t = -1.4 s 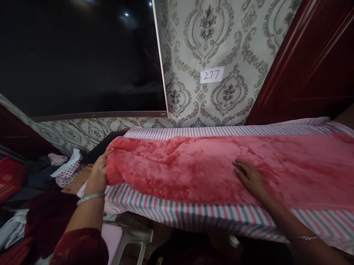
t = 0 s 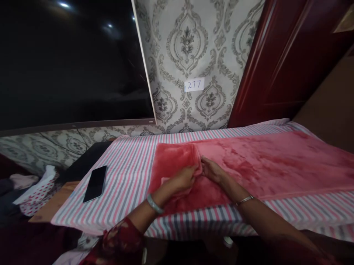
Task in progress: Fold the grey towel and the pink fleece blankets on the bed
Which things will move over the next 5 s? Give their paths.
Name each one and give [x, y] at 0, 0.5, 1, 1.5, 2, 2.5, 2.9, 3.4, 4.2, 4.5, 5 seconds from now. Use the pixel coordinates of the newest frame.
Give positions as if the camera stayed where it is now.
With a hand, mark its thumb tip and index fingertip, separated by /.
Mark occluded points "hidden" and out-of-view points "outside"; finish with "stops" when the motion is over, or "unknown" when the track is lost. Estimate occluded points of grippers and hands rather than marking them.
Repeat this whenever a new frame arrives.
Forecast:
pink fleece blanket: [235, 168] [242, 168] [247, 166] [243, 169] [246, 167] [248, 167] [242, 167] [242, 160] [242, 166] stops
right hand: [199, 157]/[196, 162] [191, 157]/[190, 153] [202, 154]/[203, 147] [203, 168]/[200, 154] [208, 169]/[211, 171] [209, 170]/[212, 172] [207, 179]/[209, 179] [211, 178]/[211, 180] [215, 180]/[214, 180] stops

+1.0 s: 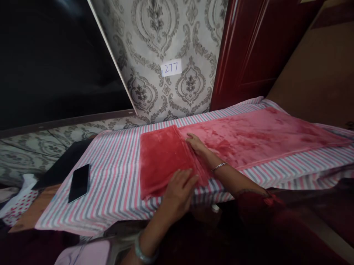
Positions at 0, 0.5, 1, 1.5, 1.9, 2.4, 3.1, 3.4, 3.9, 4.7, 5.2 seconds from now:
left hand: [188, 188]/[196, 177] [152, 196]/[155, 182] [152, 194]/[154, 180] [145, 175]/[148, 166] [167, 131]/[167, 129] unknown
right hand: [184, 141]/[185, 134] [184, 154]/[181, 141] [189, 154]/[193, 156] [190, 155]/[194, 157] [189, 164]/[191, 163] [192, 162]/[193, 163] [196, 163]/[196, 164] [197, 162]/[196, 163] [195, 161]/[195, 162] [205, 163]/[199, 163] [205, 174]/[200, 171]

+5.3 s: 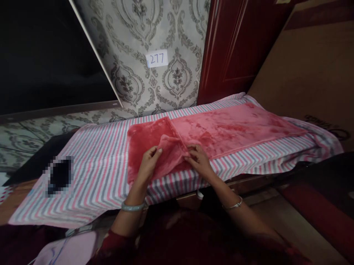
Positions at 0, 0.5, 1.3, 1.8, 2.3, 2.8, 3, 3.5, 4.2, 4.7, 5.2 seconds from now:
left hand: [164, 149]/[165, 152] [169, 155]/[171, 153] [174, 155]/[180, 147] [178, 156]/[182, 151] [183, 164]/[185, 157] [181, 163]/[185, 161] [181, 165]/[188, 160] [184, 170]/[187, 165] [181, 169]/[186, 166] [187, 168]/[187, 166] [188, 179]/[190, 167]
right hand: [184, 157]/[184, 158] [182, 152]/[185, 155] [186, 153]/[185, 149] [186, 155]/[184, 152] [187, 157]/[189, 156] [191, 164]/[192, 163] [195, 168]/[193, 167] [193, 158]/[193, 159] [168, 124]/[168, 121] [170, 118]/[169, 120] [169, 122]/[171, 115]

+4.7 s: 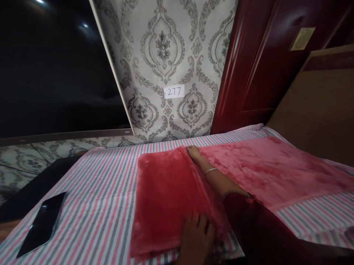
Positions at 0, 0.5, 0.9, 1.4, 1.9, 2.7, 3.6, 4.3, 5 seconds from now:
pink fleece blanket: [227, 175] [228, 181] [232, 182] [237, 190] [241, 194] [240, 192] [241, 188] [238, 179] [238, 178]
left hand: [210, 227]/[210, 225] [216, 255]/[218, 233] [132, 249]/[131, 231] [143, 251]/[141, 230] [145, 249]/[143, 230] [141, 243]/[140, 227] [137, 250]/[136, 218] [138, 218]/[131, 203] [149, 211]/[137, 193]
right hand: [184, 147]/[183, 149] [183, 152]/[186, 144] [193, 177]/[192, 165] [206, 205]/[204, 182] [207, 192]/[200, 177] [201, 179]/[193, 176] [212, 190]/[205, 174] [199, 172]/[198, 162] [191, 160]/[192, 152]

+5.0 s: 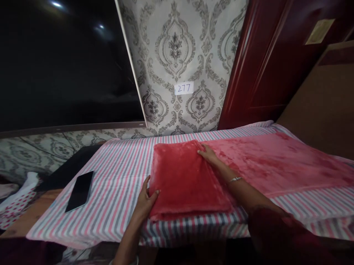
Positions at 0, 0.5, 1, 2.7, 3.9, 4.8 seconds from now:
pink fleece blanket: [241, 166] [237, 170] [237, 168] [240, 168] [244, 174] [244, 175]
left hand: [161, 187]/[150, 176] [155, 169]/[150, 167] [161, 144]/[157, 141] [158, 150]/[155, 149] [158, 190]/[152, 179] [179, 208]/[183, 202]
right hand: [198, 151]/[199, 144] [205, 167]/[206, 158] [204, 168]/[206, 157] [211, 169]/[211, 156] [187, 208]/[174, 196] [182, 199]/[176, 196]

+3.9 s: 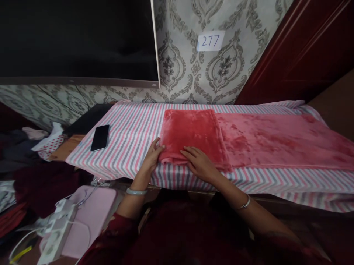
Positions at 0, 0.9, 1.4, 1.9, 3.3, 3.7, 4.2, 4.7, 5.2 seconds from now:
pink fleece blanket: [252, 140] [251, 141] [251, 140] [243, 140] [232, 141] [232, 140] [236, 140] [231, 140] [243, 138]
left hand: [165, 145]/[160, 138] [181, 161]/[186, 159] unknown
right hand: [189, 162]/[179, 151] [187, 153]/[182, 151] [186, 153]/[180, 153] [185, 134]/[182, 135] [164, 110]/[168, 112] [163, 108]/[166, 111] [168, 111]/[166, 110] [177, 161]/[172, 154] [179, 163]/[175, 165]

